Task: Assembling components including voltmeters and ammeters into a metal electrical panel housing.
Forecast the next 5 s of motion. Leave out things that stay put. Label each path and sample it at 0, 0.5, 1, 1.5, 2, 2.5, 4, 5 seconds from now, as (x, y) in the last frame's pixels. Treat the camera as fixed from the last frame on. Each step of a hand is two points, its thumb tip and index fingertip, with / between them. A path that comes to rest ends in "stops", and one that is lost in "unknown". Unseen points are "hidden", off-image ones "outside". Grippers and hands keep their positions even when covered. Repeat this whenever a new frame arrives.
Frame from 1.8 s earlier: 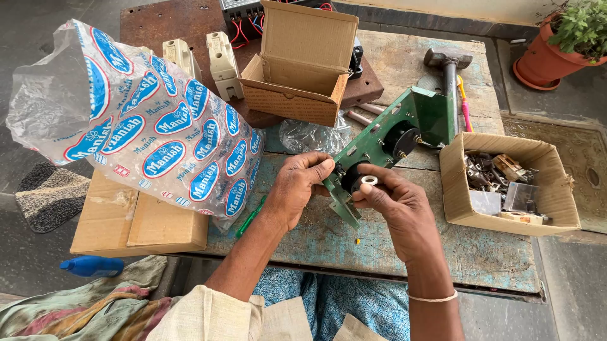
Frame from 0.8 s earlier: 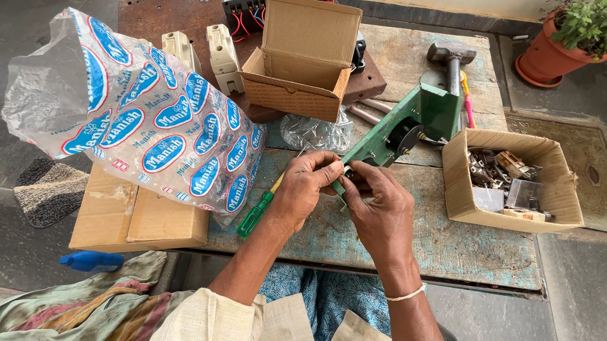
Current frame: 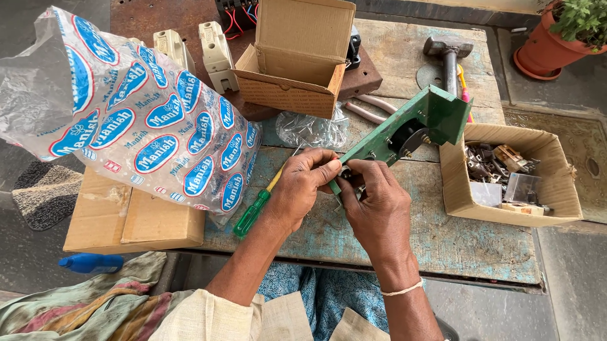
green metal panel housing with meters: (398, 136) (400, 137) (400, 137) (398, 136) (379, 150) (376, 150) stops
left hand: (336, 161)/(344, 164) (338, 162)/(346, 168) (340, 163)/(345, 170) (341, 163)/(345, 170) (338, 165)/(347, 173) (344, 176)/(351, 170) stops
right hand: (339, 181)/(349, 166) (339, 182)/(352, 167) (341, 183)/(355, 171) (343, 180)/(354, 177) (355, 180)/(359, 172) (358, 188)/(360, 175) (357, 185)/(358, 177) (362, 180)/(359, 176)

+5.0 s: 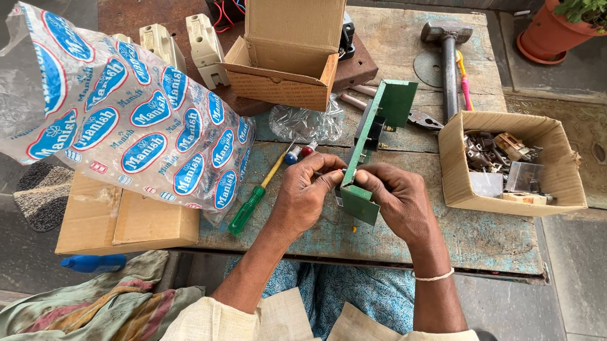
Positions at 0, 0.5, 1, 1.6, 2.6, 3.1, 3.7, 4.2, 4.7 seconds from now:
left hand: (340, 173)/(347, 169) (340, 173)/(347, 169) (341, 177)/(348, 172) (341, 177)/(346, 173) (341, 179)/(347, 174) (341, 181)/(347, 175) (341, 183)/(347, 176) stops
right hand: (358, 176)/(356, 171) (355, 184)/(358, 167) (357, 184)/(358, 169) (354, 187)/(355, 176) (354, 188)/(355, 178) (355, 191)/(356, 177) (353, 192)/(354, 180) (358, 191)/(355, 173) (361, 181)/(358, 179)

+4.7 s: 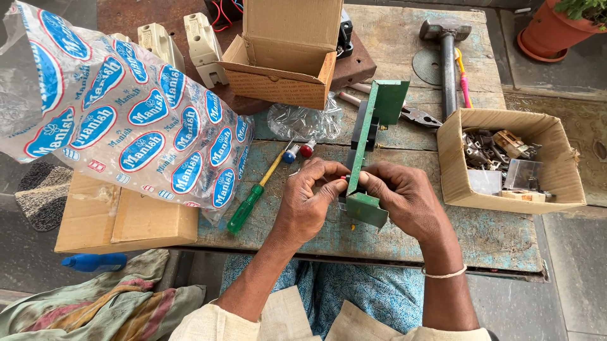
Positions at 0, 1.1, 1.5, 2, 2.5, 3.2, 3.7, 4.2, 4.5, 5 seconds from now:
green metal panel housing with meters: (366, 144) (367, 146) (367, 146) (369, 148) (368, 147) (364, 145) (364, 144) (365, 146) (368, 151) (349, 146)
left hand: (344, 183)/(349, 176) (350, 188)/(352, 179) (350, 189)/(352, 180) (349, 188)/(351, 178) (351, 191)/(351, 178) (343, 185)/(346, 175) (343, 185)/(347, 175) (338, 181)/(344, 173) (348, 183)/(339, 170) (319, 172)/(327, 173)
right hand: (361, 179)/(358, 177) (364, 187)/(362, 188) (363, 194)/(361, 183) (362, 194)/(361, 184) (366, 197)/(363, 181) (356, 193)/(356, 178) (358, 192)/(354, 175) (349, 188)/(350, 178) (385, 175)/(376, 164) (423, 120)/(426, 124)

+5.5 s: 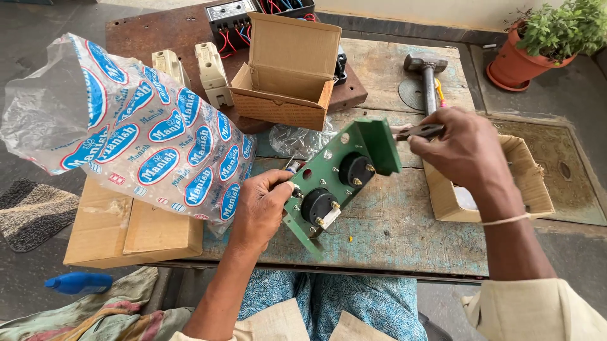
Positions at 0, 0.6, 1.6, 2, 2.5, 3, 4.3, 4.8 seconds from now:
green metal panel housing with meters: (337, 172) (336, 174) (323, 161) (318, 158) stops
small white ring nut: (294, 191) (297, 182) (283, 175) (278, 178) (285, 178) stops
pliers with pale pink handles: (424, 131) (401, 186) (343, 185) (342, 185) (340, 187) (338, 188) (334, 197) (333, 200)
left hand: (290, 185)/(300, 179) (297, 172)/(303, 165) (293, 195)/(283, 165) (295, 195)/(278, 164) (305, 198)/(284, 165) (307, 198)/(285, 166) (303, 203)/(284, 169) (303, 204)/(284, 170)
right hand: (416, 141)/(425, 132) (441, 141)/(408, 140) (369, 225)/(358, 177) (351, 208)/(353, 166) (365, 215)/(352, 168) (368, 213)/(347, 162) (339, 220)/(346, 168) (346, 231)/(347, 173)

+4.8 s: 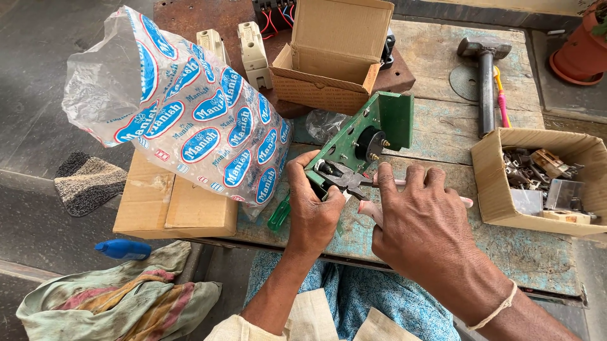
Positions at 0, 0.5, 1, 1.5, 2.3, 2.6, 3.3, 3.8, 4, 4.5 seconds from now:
pliers with pale pink handles: (372, 189) (372, 188) (370, 198) (380, 179) (384, 186) (384, 187) (389, 192) (394, 187) (401, 189) (403, 192)
left hand: (337, 191)/(320, 155) (336, 190)/(318, 155) (333, 191)/(316, 154) (344, 186)/(317, 153) (354, 194)/(329, 151) (359, 212)/(330, 152) (323, 163)/(333, 155) (321, 165)/(334, 157) (322, 167)/(335, 160) (325, 166)/(334, 166)
right hand: (382, 222)/(386, 161) (367, 206)/(390, 162) (393, 219)/(393, 174) (402, 213)/(400, 150) (389, 203)/(400, 166) (383, 202)/(408, 179) (387, 212)/(408, 188) (402, 215)/(415, 183) (412, 212)/(423, 177) (419, 215)/(424, 179)

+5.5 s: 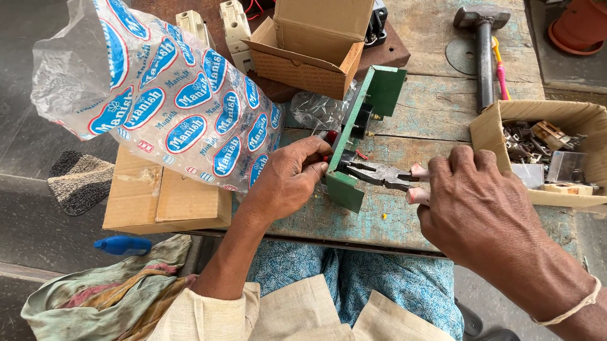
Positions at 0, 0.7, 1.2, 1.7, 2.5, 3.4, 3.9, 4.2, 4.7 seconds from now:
pliers with pale pink handles: (412, 183) (410, 185) (409, 185) (411, 183) (403, 172) (399, 180) (400, 178) (422, 180) (420, 184)
right hand: (434, 203)/(445, 170) (410, 195)/(440, 186) (407, 199)/(426, 176) (415, 195)/(427, 173) (408, 185)/(425, 134) (399, 200)/(414, 162) (397, 196)/(415, 166) (422, 192)/(433, 155) (427, 197)/(445, 170)

